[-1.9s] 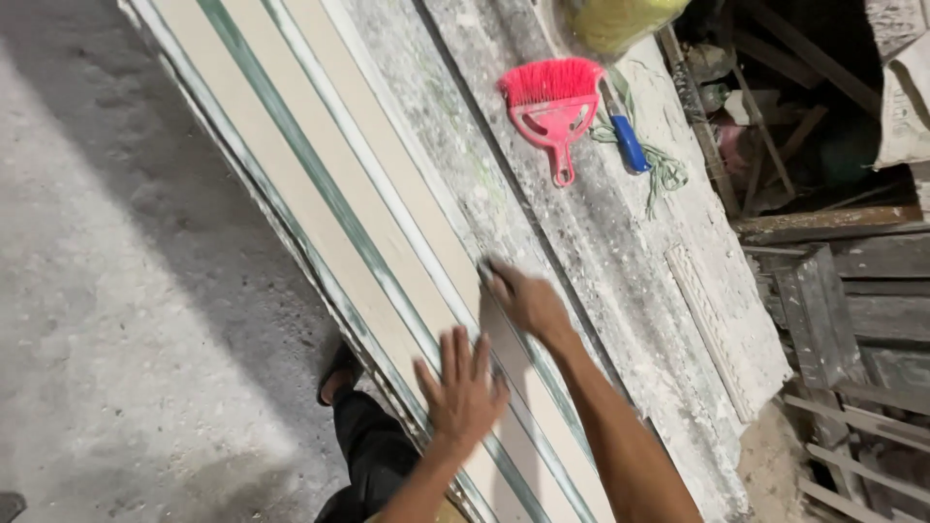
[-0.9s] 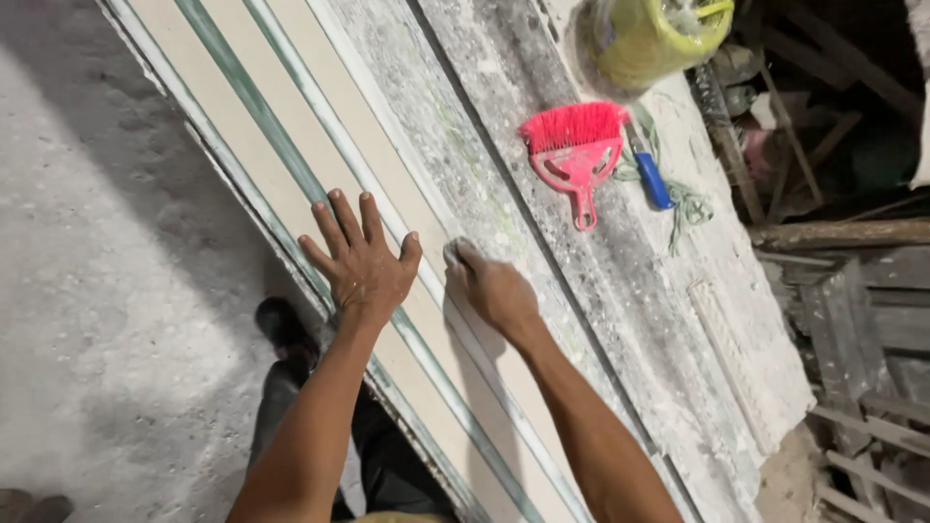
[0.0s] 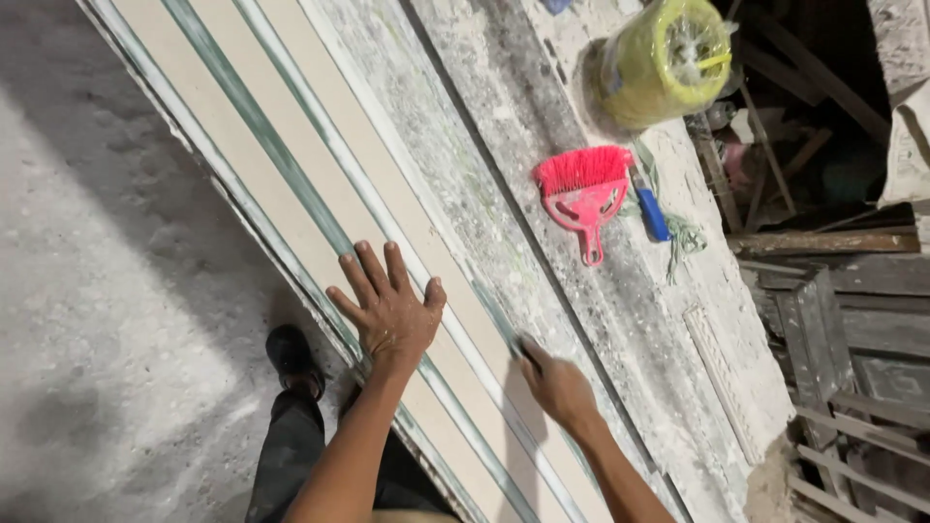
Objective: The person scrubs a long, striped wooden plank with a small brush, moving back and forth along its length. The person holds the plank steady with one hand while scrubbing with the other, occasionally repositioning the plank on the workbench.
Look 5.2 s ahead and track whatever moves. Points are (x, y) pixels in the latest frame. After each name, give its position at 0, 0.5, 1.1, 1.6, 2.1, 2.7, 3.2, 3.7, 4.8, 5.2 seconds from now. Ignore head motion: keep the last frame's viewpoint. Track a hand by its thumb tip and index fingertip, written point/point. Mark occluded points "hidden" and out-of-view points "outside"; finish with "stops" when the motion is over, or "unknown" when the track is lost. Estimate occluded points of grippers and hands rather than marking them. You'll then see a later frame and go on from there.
small hand scraper with red handle: (522, 349) (522, 353) (508, 313) (511, 327) (578, 428) outside (497, 313) (482, 305) (456, 265) (422, 196)
left hand: (435, 280)/(391, 244) (399, 242)/(358, 202) (401, 227)/(348, 183) (404, 229)/(352, 188) (409, 231)/(356, 192) (385, 222)/(350, 200) (398, 237)/(358, 194) (389, 231)/(346, 190) (326, 149)/(276, 107) (305, 108)/(248, 62)
right hand: (516, 363)/(517, 344) (515, 357)/(514, 338) (508, 313)/(503, 302) (520, 336)/(522, 348) (591, 441)/(588, 437) outside (495, 329)/(494, 305) (478, 312)/(475, 291) (444, 273)/(449, 249) (415, 204)/(416, 190)

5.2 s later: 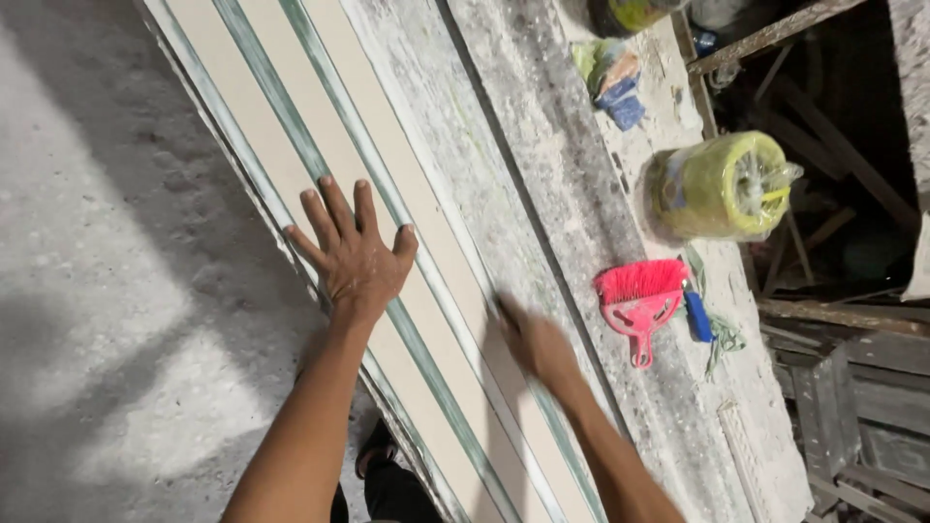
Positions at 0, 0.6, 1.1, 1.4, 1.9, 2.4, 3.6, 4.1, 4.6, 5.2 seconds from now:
small hand scraper with red handle: (503, 308) (515, 356) (492, 307) (421, 142) (411, 138) (405, 111) outside outside outside outside
left hand: (408, 227)/(359, 181) (404, 223)/(358, 179) (401, 225)/(356, 179) (404, 225)/(357, 179) (390, 222)/(354, 180) (295, 12)/outside outside outside outside outside
right hand: (498, 319)/(495, 297) (513, 363)/(516, 336) (479, 315)/(485, 289) (418, 169)/(422, 149) (403, 159)/(410, 147) (388, 121)/(398, 114) outside outside outside outside

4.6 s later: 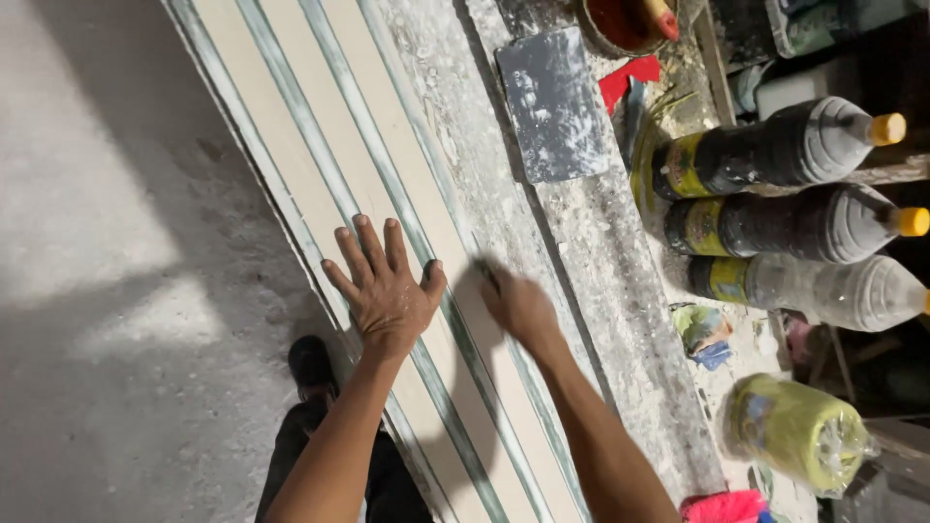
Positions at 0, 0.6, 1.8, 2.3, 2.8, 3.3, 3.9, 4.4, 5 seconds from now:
small hand scraper with red handle: (487, 272) (440, 175) (471, 238) (443, 178) (402, 100) (375, 9) outside (365, 9) (361, 2)
left hand: (434, 257)/(391, 215) (436, 259)/(391, 218) (425, 258)/(382, 212) (436, 262)/(383, 215) (431, 266)/(385, 213) outside outside outside outside
right hand: (474, 287)/(479, 267) (436, 208)/(439, 185) (454, 245)/(460, 226) (439, 188)/(442, 162) (400, 112)/(402, 90) (358, 24)/(369, 14) (353, 12)/(365, 5) (344, 12)/(362, 12) outside

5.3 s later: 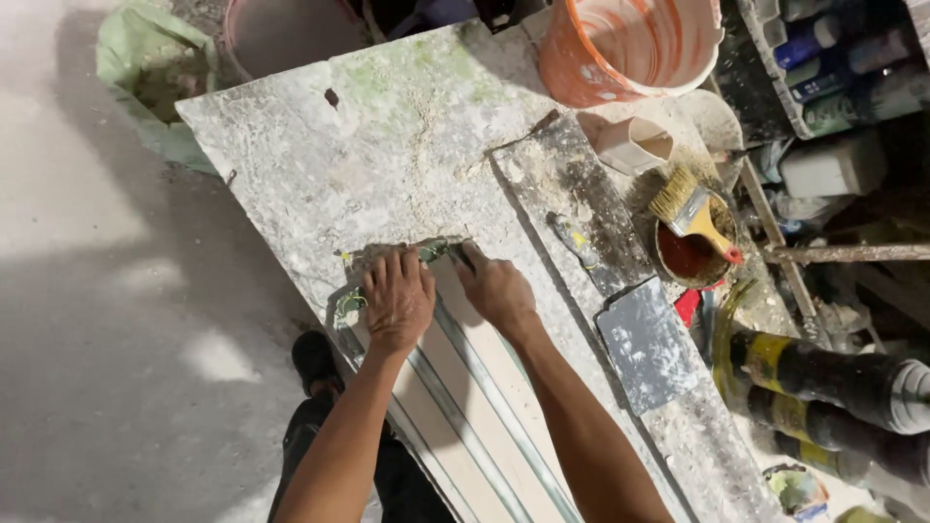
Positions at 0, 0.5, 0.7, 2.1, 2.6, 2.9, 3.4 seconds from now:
small hand scraper with red handle: (462, 257) (468, 277) (474, 280) (577, 432) (620, 509) outside outside
left hand: (424, 261)/(414, 258) (425, 259)/(415, 256) (428, 260)/(417, 250) (439, 272)/(435, 250) (435, 271)/(431, 256) (422, 265)/(427, 250) (371, 235)/(356, 240)
right hand: (460, 281)/(463, 261) (460, 297)/(464, 277) (465, 296)/(467, 276) (571, 422)/(572, 408) (624, 504)/(626, 510) outside outside

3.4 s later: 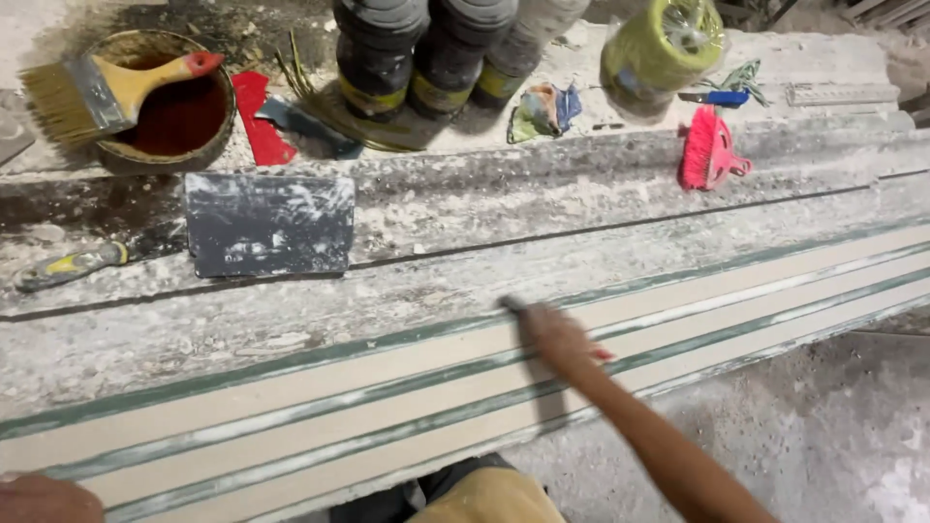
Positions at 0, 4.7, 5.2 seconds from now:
small hand scraper with red handle: (538, 323) outside outside
left hand: (10, 469)/(8, 488) (827, 285)/(810, 296) (856, 262)/(832, 278)
right hand: (543, 324)/(541, 312) outside outside

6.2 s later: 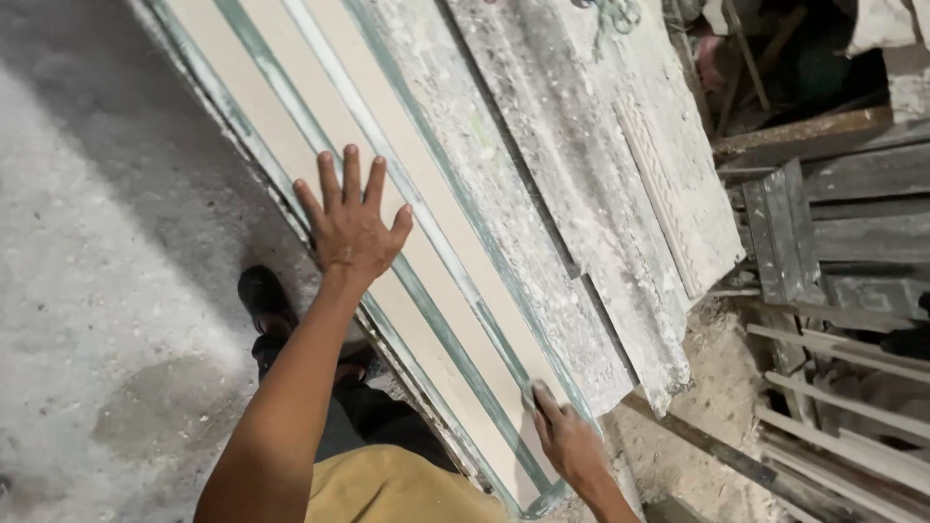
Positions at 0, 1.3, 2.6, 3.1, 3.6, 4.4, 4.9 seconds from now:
small hand scraper with red handle: (536, 397) (418, 213) (409, 211) (365, 151) (325, 82) (304, 32) (311, 54)
left hand: (406, 211)/(376, 161) (386, 205)/(374, 162) (299, 78)/(259, 27) (295, 79)/(254, 28) (284, 66)/(248, 15) (285, 77)/(239, 8) outside
right hand: (526, 406)/(526, 380) (417, 242)/(415, 217) (396, 226)/(402, 207) (356, 165)/(363, 147) (312, 104)/(318, 85) (300, 48)/(313, 42) (300, 54)/(309, 40)

